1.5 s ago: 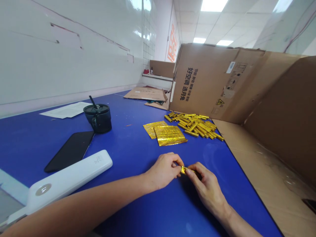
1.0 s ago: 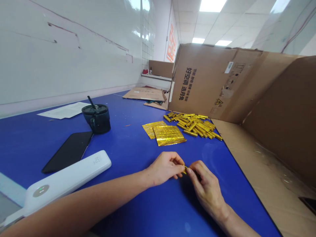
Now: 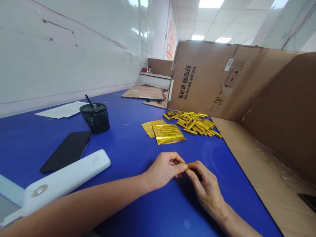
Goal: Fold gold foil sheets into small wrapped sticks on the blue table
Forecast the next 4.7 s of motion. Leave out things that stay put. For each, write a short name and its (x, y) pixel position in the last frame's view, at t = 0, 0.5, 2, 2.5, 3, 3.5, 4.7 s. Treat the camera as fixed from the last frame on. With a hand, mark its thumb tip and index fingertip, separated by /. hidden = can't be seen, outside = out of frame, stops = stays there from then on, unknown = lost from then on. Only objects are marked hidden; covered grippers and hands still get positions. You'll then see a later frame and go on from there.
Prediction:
folded gold foil piece: (186, 168) (183, 165) (182, 164) (181, 155) (184, 159) (185, 161) (184, 166)
left hand: (187, 166)/(185, 167) (186, 166)/(184, 164) (181, 163)/(179, 166) (175, 152)/(174, 153) (177, 156)/(176, 157) (179, 154)/(177, 151) (182, 157)/(180, 161)
right hand: (188, 171)/(185, 171) (188, 169)/(183, 171) (188, 171)/(184, 167) (192, 161)/(192, 159) (191, 163)/(190, 163) (190, 163)/(192, 167) (188, 164)/(186, 160)

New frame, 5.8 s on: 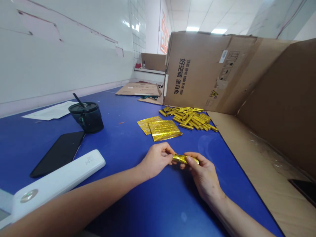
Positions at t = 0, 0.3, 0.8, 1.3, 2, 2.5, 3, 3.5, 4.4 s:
folded gold foil piece: (183, 159) (184, 160) (183, 160) (181, 159) (177, 160) (175, 160) (178, 159) (178, 156) (181, 160)
left hand: (174, 157)/(175, 155) (181, 157)/(177, 155) (179, 156)/(177, 154) (179, 159)/(181, 156) (177, 158)/(175, 154) (175, 165)/(182, 159) (179, 169)/(186, 157) (181, 169)/(188, 159) (176, 167)/(187, 157)
right hand: (187, 157)/(185, 155) (186, 157)/(185, 156) (187, 158)/(186, 156) (186, 159)/(186, 153) (178, 169)/(173, 167) (178, 171)/(172, 166) (180, 166)/(175, 163) (177, 172)/(169, 165) (182, 167)/(182, 156)

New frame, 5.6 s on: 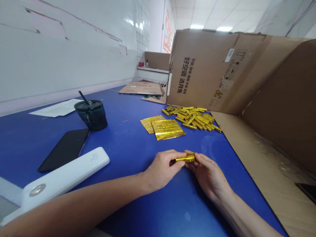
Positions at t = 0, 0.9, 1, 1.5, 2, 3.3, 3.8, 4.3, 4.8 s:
folded gold foil piece: (185, 159) (184, 162) (184, 162) (185, 161) (185, 160) (184, 160) (184, 162) (183, 162) (181, 164)
left hand: (184, 162)/(191, 156) (182, 158)/(184, 159) (182, 158)/(183, 159) (182, 155)/(182, 156) (180, 158)/(180, 154) (183, 155)/(181, 153) (183, 162)/(182, 155) (180, 161)/(182, 157) (178, 162)/(181, 159)
right hand: (195, 154)/(192, 155) (188, 161)/(186, 160) (188, 161)/(185, 160) (189, 160)/(186, 159) (188, 162)/(187, 158) (189, 158)/(186, 158) (186, 166)/(184, 161) (189, 164)/(184, 164) (187, 165)/(183, 168)

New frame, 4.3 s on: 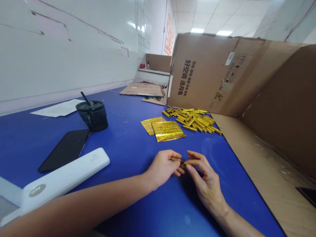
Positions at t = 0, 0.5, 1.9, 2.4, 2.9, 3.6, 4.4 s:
folded gold foil piece: (183, 164) (182, 166) (177, 169) (179, 167) (180, 166) (181, 166) (186, 169)
left hand: (180, 163)/(182, 159) (178, 164)/(181, 161) (175, 166)/(178, 161) (174, 163)/(181, 164) (174, 164)/(181, 165) (177, 168)/(184, 167) (184, 167)/(191, 166)
right hand: (189, 166)/(184, 166) (188, 168)/(184, 171) (183, 174)/(175, 169) (183, 172)/(178, 166) (186, 170)/(181, 166) (187, 168)/(183, 169) (188, 167)/(183, 172)

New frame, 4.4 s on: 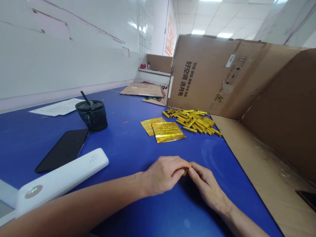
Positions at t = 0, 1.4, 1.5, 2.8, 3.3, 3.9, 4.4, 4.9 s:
folded gold foil piece: (186, 171) (185, 162) (184, 163) (181, 167) (181, 166) (183, 165) (184, 164) (184, 159)
left hand: (184, 169)/(192, 169) (183, 162)/(182, 156) (184, 165)/(183, 158) (185, 163)/(183, 161) (179, 161)/(182, 160) (189, 165)/(183, 162) (184, 159)/(181, 159) (182, 160)/(180, 155)
right hand: (188, 169)/(183, 174) (187, 167)/(183, 162) (187, 168)/(182, 162) (188, 167)/(184, 166) (189, 166)/(184, 164) (191, 164)/(187, 167) (190, 164)/(185, 163) (191, 164)/(191, 156)

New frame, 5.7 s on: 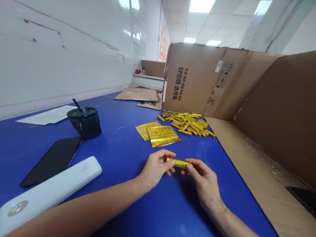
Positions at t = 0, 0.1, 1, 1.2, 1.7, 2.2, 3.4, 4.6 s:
folded gold foil piece: (179, 163) (179, 162) (180, 164) (181, 162) (180, 164) (180, 163) (180, 159) (185, 169)
left hand: (177, 161)/(175, 155) (176, 160)/(175, 156) (176, 160)/(175, 157) (177, 162)/(175, 156) (178, 164)/(176, 159) (177, 160)/(175, 157) (175, 156)/(173, 154) (178, 169)/(187, 164)
right hand: (188, 165)/(186, 161) (186, 166)/(185, 161) (184, 168)/(183, 161) (184, 167)/(184, 159) (183, 167)/(182, 162) (185, 166)/(183, 159) (190, 161)/(187, 157) (190, 158)/(185, 168)

